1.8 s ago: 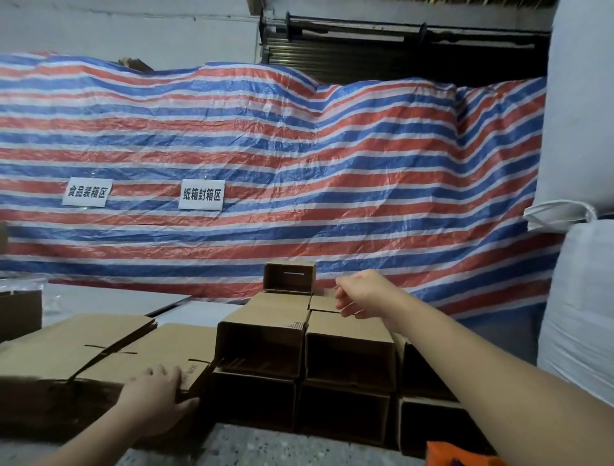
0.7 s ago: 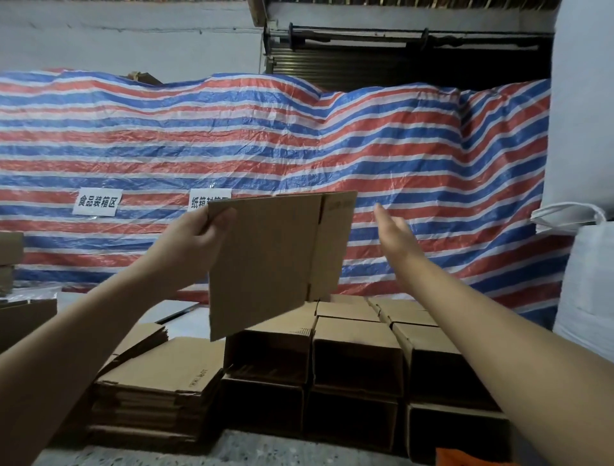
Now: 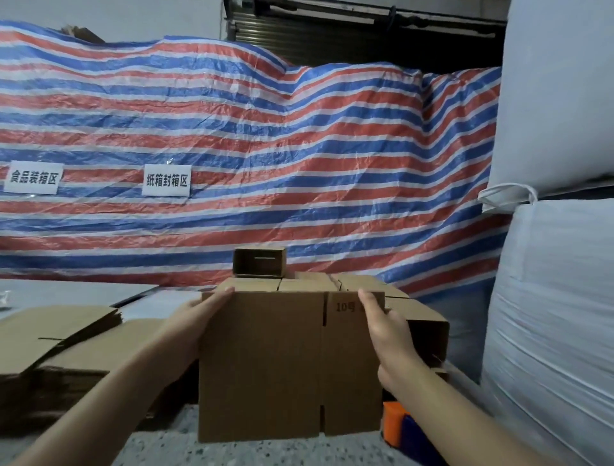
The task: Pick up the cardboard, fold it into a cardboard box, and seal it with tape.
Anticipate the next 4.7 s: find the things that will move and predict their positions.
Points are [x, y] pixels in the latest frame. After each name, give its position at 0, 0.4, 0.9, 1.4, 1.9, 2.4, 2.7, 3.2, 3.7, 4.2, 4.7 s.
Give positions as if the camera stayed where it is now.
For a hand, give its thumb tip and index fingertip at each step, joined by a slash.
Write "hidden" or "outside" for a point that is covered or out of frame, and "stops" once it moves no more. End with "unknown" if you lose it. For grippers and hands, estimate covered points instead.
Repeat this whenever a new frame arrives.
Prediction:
brown cardboard box: [291, 365] [295, 412] [296, 413] [306, 416] [309, 418] [310, 421] [311, 420] [310, 421] [311, 426] stops
left hand: [240, 290]/[237, 302] [244, 334]/[251, 356] [251, 331]/[268, 340] [250, 329]/[271, 340] [255, 346]/[278, 367] [262, 353]/[278, 363] [265, 363]/[255, 343] [266, 353]/[271, 338] [267, 367]/[275, 362] [251, 350]/[273, 362] [259, 359]/[254, 342]
right hand: [359, 287]/[358, 306] [362, 331]/[353, 356] [363, 331]/[362, 350] [362, 332]/[336, 362] [371, 336]/[335, 358] [372, 356]/[345, 368] [374, 355]/[344, 371] [372, 350]/[339, 362] [354, 360]/[346, 389] [359, 355]/[347, 382] [375, 340]/[335, 360]

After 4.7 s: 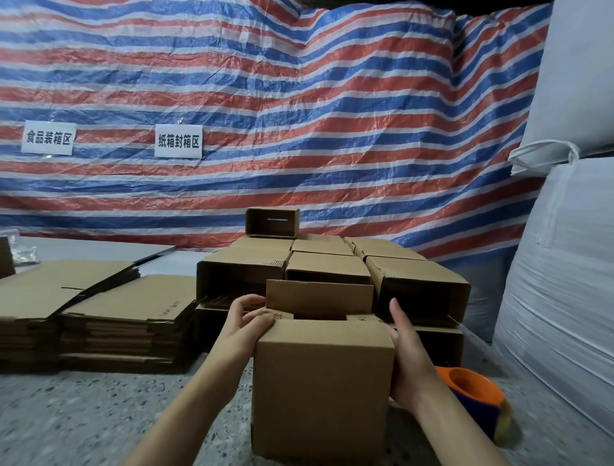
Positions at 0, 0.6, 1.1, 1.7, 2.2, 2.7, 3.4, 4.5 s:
orange and blue tape dispenser: [470, 399] [470, 399] [470, 399] [446, 401] [421, 318] [361, 271] [356, 281] [372, 287]
left hand: [273, 313]/[268, 297] [272, 313]/[283, 298] [322, 312]/[324, 287] [354, 343]/[348, 312] [351, 327]/[340, 306] [322, 305]/[333, 300] [286, 265]/[300, 270] [262, 275]/[273, 278]
right hand: [391, 298]/[348, 317] [372, 317]/[358, 316] [369, 315]/[359, 318] [414, 378]/[440, 380] [407, 303]/[421, 324] [341, 227]/[349, 252] [334, 241]/[344, 264] [340, 249]/[358, 268]

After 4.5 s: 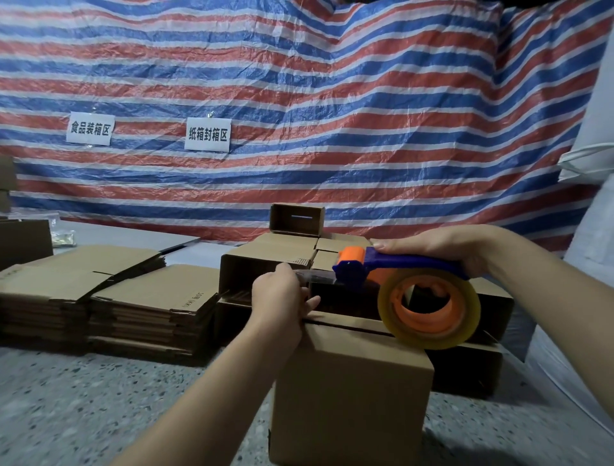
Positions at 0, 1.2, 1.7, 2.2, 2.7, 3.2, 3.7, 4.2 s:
orange and blue tape dispenser: [413, 293] [379, 299] [381, 300] [379, 299] [378, 299] [404, 299] [437, 311] [452, 312]
left hand: [286, 271]/[298, 275] [280, 319]/[279, 343] [286, 320]/[289, 350] [289, 307]/[283, 290] [316, 325]/[298, 287] [318, 325]/[305, 301] [324, 321]/[315, 290] [368, 354]/[339, 311]
right hand: [374, 248]/[390, 270] [333, 268]/[356, 274] [333, 268]/[356, 276] [333, 271]/[355, 277] [334, 270]/[354, 276] [355, 271]/[384, 280] [375, 292]/[413, 297] [397, 288]/[430, 295]

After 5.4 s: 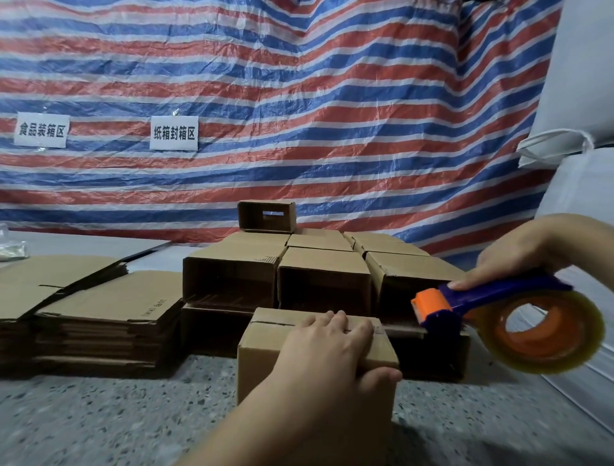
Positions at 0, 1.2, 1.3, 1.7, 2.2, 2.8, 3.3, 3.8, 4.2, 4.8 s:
brown cardboard box: [317, 389] [313, 391] [312, 391] [312, 393] [313, 387] [320, 383] [294, 375] [295, 396] [271, 220] [253, 195]
orange and blue tape dispenser: [516, 319] [409, 367] stops
left hand: [397, 373]/[371, 315] [401, 375]/[373, 313] [402, 375]/[373, 313] [399, 373]/[372, 316] [390, 350]/[365, 292] [280, 314]/[267, 276] [239, 304]/[254, 332] [237, 355]/[232, 371] [209, 178]/[214, 175] [229, 169]/[231, 184]
right hand: [443, 295]/[476, 307] [398, 324]/[382, 339] [397, 311]/[377, 325] [380, 305]/[357, 295] [399, 291]/[370, 277] [405, 290]/[384, 282] [355, 300]/[350, 334] [360, 358]/[364, 377] [338, 192]/[337, 203] [285, 177]/[275, 188]

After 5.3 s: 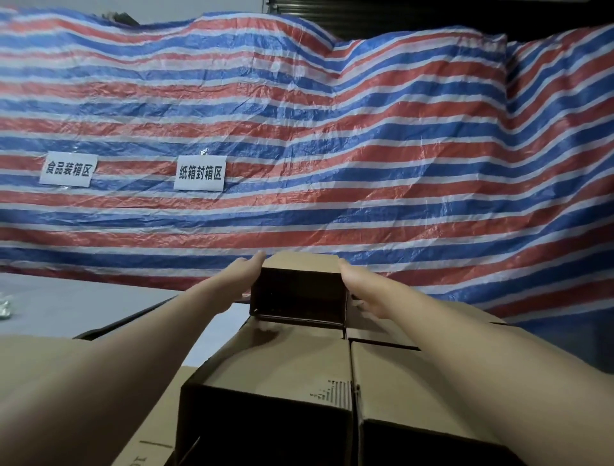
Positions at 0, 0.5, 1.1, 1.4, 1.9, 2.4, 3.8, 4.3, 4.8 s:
brown cardboard box: [161, 423] [161, 423] [78, 432] [100, 351] [266, 172] [469, 233] outside outside outside
left hand: [265, 250]/[258, 263] [173, 397]/[161, 374] outside [59, 397]/[69, 389] unknown
right hand: [342, 261]/[348, 271] [369, 252]/[379, 258] [391, 310]/[395, 305] [400, 315]/[402, 313] [564, 24]/[524, 102] outside outside outside outside

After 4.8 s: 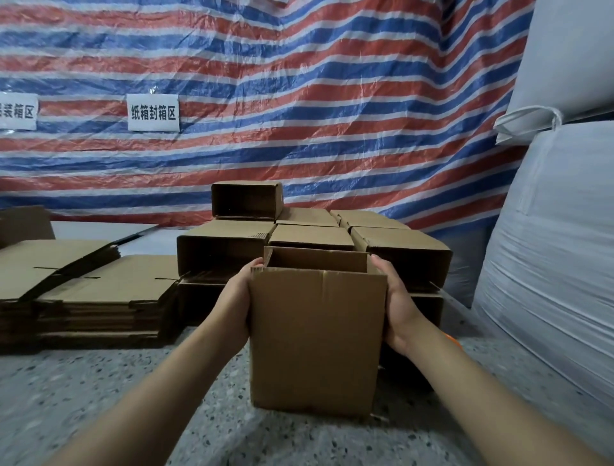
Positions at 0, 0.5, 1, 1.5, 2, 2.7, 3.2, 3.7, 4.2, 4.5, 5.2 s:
brown cardboard box: [317, 334] [317, 335] [316, 336] [319, 339] [320, 340] [318, 344] [318, 348] [318, 350] [319, 350] [318, 351] [319, 345]
orange and blue tape dispenser: [436, 351] [436, 351] [436, 351] [436, 351] [436, 351] [436, 351] [436, 351] [436, 351] [436, 351] [408, 343] [297, 203]
left hand: [264, 266]/[280, 260] [268, 273]/[268, 260] [263, 276]/[285, 282] [246, 265]/[287, 282] [262, 273]/[283, 277] [270, 287]/[270, 269] [266, 285]/[278, 272] [290, 274]/[288, 281] [359, 317]/[351, 283] [360, 315]/[352, 280] [360, 303]/[345, 291]
right hand: [376, 251]/[338, 274] [383, 264]/[348, 274] [389, 265]/[348, 274] [382, 269]/[349, 281] [371, 280]/[360, 274] [355, 286]/[357, 267] [364, 283]/[351, 285] [364, 282]/[350, 290] [383, 289]/[387, 303] [391, 355]/[405, 341] [349, 185]/[354, 212]

